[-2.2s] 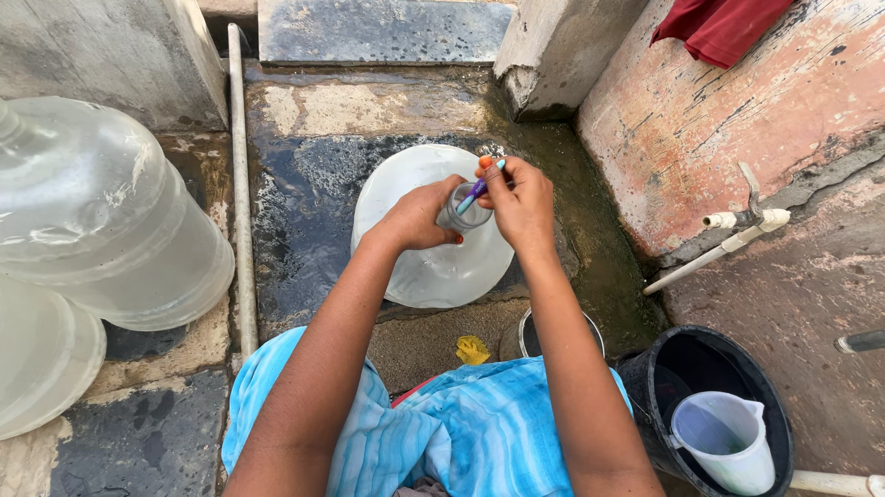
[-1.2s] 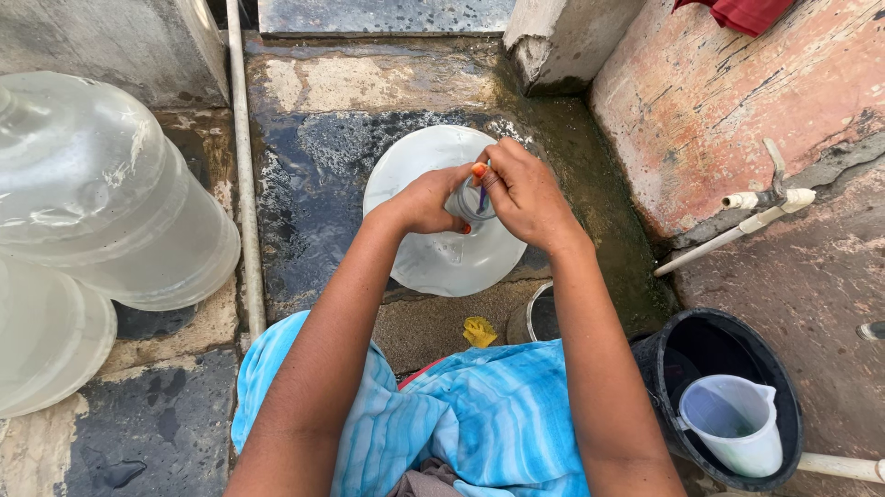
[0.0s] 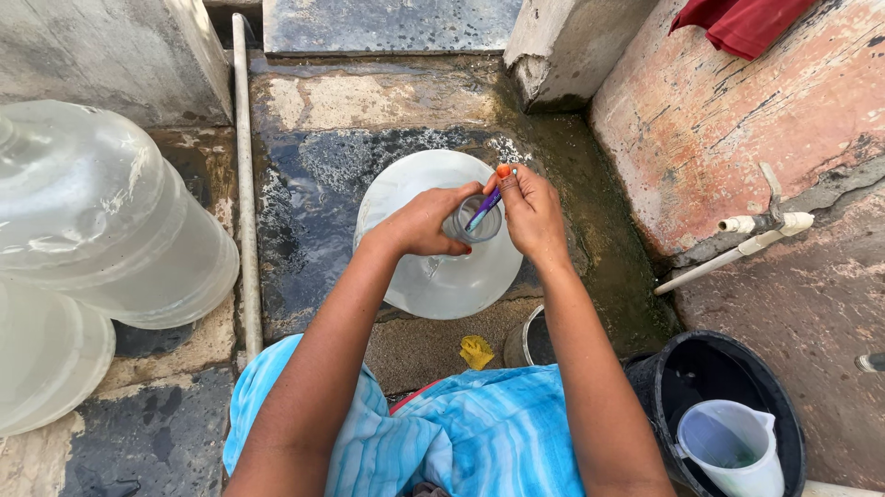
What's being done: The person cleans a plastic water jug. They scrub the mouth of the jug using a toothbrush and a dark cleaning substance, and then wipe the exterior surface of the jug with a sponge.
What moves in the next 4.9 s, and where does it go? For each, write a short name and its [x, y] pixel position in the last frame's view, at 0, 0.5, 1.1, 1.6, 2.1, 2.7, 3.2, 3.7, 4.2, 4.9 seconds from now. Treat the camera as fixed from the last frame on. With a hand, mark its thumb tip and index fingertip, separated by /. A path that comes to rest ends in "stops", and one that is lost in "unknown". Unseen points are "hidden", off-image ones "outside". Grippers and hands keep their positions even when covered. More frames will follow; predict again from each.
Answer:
purple and teal toothbrush: [488, 204] [471, 205] [476, 198] [468, 198] [470, 205] [482, 204] [493, 196] [498, 195] [487, 199] [524, 190]
left hand: [466, 255]/[486, 189] [469, 248]/[483, 196] [467, 244]/[480, 186] [466, 242]/[479, 178] [463, 248]/[470, 193] [460, 250]/[465, 207] [464, 248]/[475, 201] [466, 251]/[476, 208] [468, 252]/[483, 196] [464, 249]/[478, 204]
right hand: [498, 170]/[490, 189] [476, 176]/[477, 184] [483, 167]/[482, 173] [475, 178]/[469, 179] [480, 172]/[468, 189] [494, 170]/[484, 184] [516, 161]/[500, 175] [514, 161]/[498, 173] [500, 167]/[487, 176] [560, 158]/[535, 172]

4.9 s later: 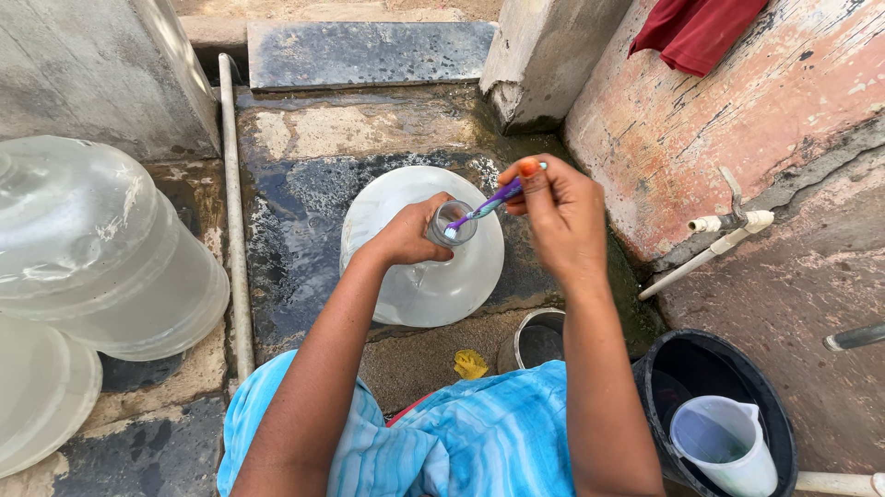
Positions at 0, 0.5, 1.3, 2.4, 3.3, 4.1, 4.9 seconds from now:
purple and teal toothbrush: [495, 200] [494, 204] [453, 215] [450, 219] [453, 210] [503, 201] [470, 206]
left hand: [447, 261]/[457, 218] [448, 263]/[457, 221] [447, 262]/[458, 207] [449, 263]/[460, 206] [453, 259]/[460, 205] [467, 245]/[458, 192] [468, 256]/[467, 215]
right hand: [524, 168]/[504, 183] [516, 171]/[501, 186] [464, 187]/[455, 196] [458, 189]/[453, 196] [456, 194]/[454, 199] [531, 176]/[513, 187] [476, 175]/[469, 192]

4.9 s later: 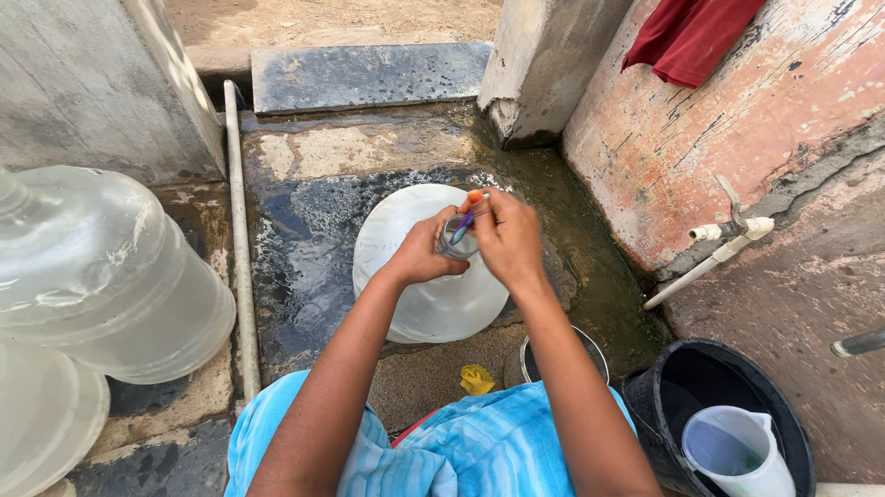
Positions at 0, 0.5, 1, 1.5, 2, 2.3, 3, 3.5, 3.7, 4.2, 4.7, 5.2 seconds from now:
purple and teal toothbrush: [466, 221] [465, 225] [462, 229] [460, 233] [458, 230] [479, 227] [465, 240] [469, 239] [499, 231] [471, 219] [477, 233] [484, 234]
left hand: [466, 270]/[464, 230] [466, 271]/[466, 231] [465, 272]/[472, 226] [467, 273]/[475, 225] [463, 271]/[475, 216] [462, 274]/[472, 233] [457, 279]/[476, 226] [456, 280]/[478, 233] [454, 280]/[477, 244] [484, 278]/[470, 225] [461, 286]/[472, 220] [462, 286]/[471, 236]
right hand: [471, 190]/[465, 207] [469, 193]/[463, 209] [467, 198]/[464, 204] [465, 200]/[461, 210] [463, 197]/[460, 209] [497, 199]/[489, 214] [472, 216]/[467, 221] [469, 205]/[468, 213] [513, 192]/[506, 216] [473, 219]/[471, 216] [480, 199]/[479, 207] [495, 201]/[487, 226]

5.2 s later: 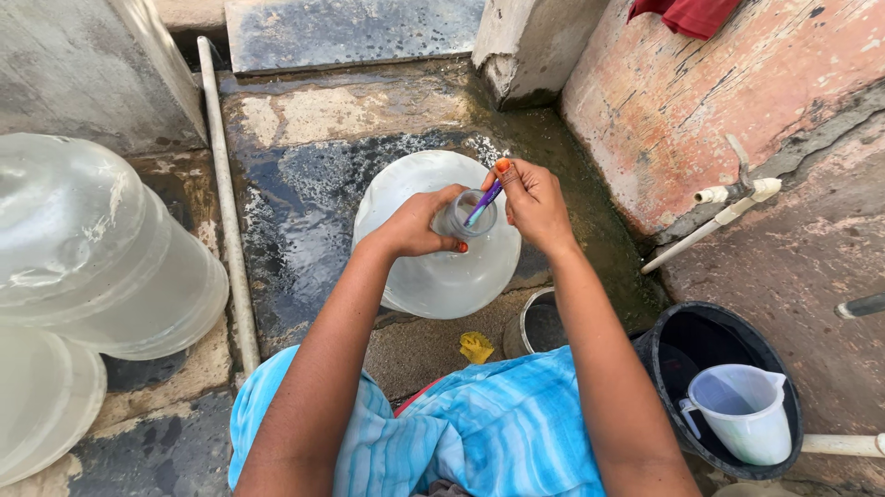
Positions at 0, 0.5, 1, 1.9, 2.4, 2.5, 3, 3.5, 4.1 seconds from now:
purple and teal toothbrush: [487, 199] [475, 209] [476, 199] [492, 193] [481, 194] [476, 198] [475, 201] [470, 191] [480, 208]
left hand: [463, 254]/[471, 202] [452, 261]/[458, 201] [467, 249]/[465, 190] [467, 241]/[462, 188] [467, 244]/[464, 191] [466, 244]/[467, 191] [467, 243]/[464, 188] [467, 243]/[466, 178] [457, 251]/[470, 194]
right hand: [498, 164]/[489, 190] [469, 181]/[475, 188] [491, 165]/[482, 171] [514, 157]/[501, 167] [492, 165]/[486, 173] [482, 164]/[477, 173] [477, 169]/[477, 183] [471, 174]/[471, 182] [481, 166]/[479, 181]

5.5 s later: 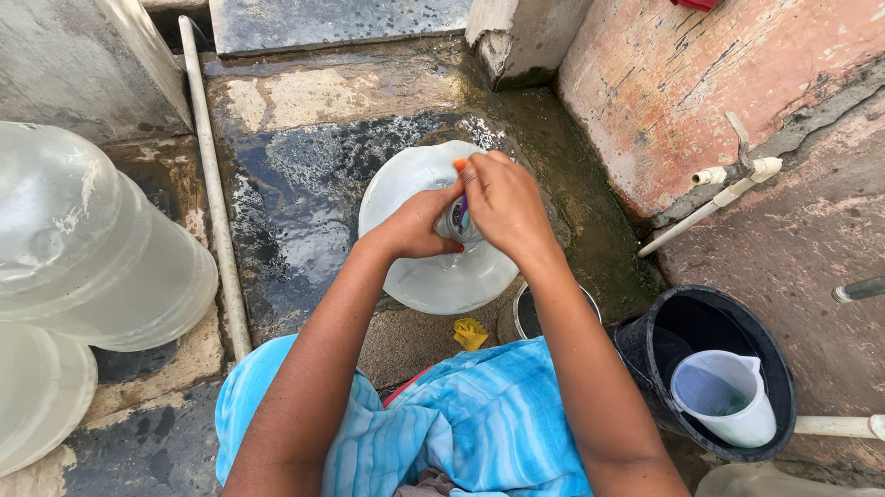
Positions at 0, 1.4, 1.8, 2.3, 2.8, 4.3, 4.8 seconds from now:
purple and teal toothbrush: [463, 206] [455, 196] [464, 189] [450, 193] [454, 196] [467, 188] [468, 214]
left hand: [458, 253]/[471, 181] [452, 240]/[464, 183] [452, 236]/[464, 185] [455, 234]/[462, 183] [454, 233]/[460, 188] [463, 222]/[457, 159] [449, 258]/[465, 204]
right hand: [463, 165]/[468, 174] [456, 177]/[457, 175] [483, 164]/[478, 164] [459, 172]/[456, 170] [454, 170]/[459, 175] [474, 166]/[470, 170] [464, 187]/[469, 190]

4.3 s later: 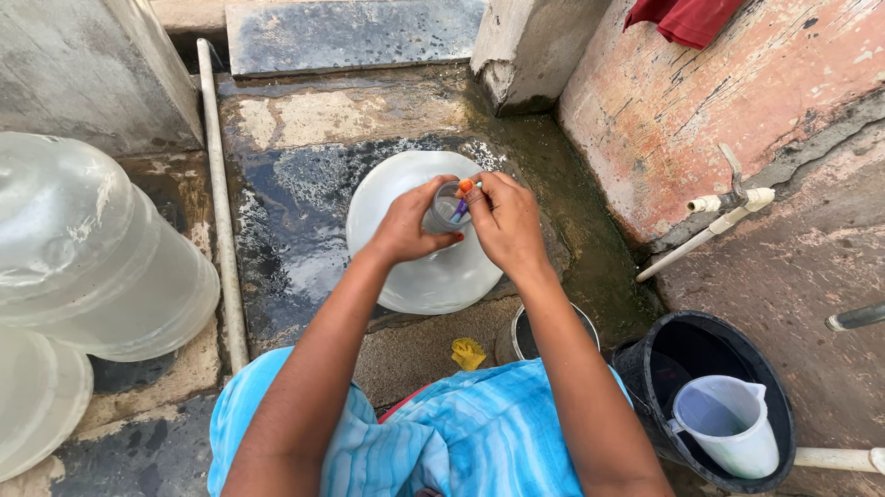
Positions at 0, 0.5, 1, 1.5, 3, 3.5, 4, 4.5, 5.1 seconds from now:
purple and teal toothbrush: [462, 206] [462, 230] [459, 227] [475, 202] [504, 197] [488, 198] [495, 199] stops
left hand: [459, 239]/[454, 178] [444, 273]/[461, 221] [448, 271]/[468, 206] [463, 250]/[462, 192] [439, 257]/[451, 203] stops
right hand: [469, 185]/[466, 189] [459, 204]/[464, 208] [460, 191]/[460, 196] [497, 168]/[480, 191] [567, 148]/[548, 162] [535, 162]/[520, 169] [544, 153]/[525, 169] [543, 149]/[523, 171] [557, 161]/[539, 175]

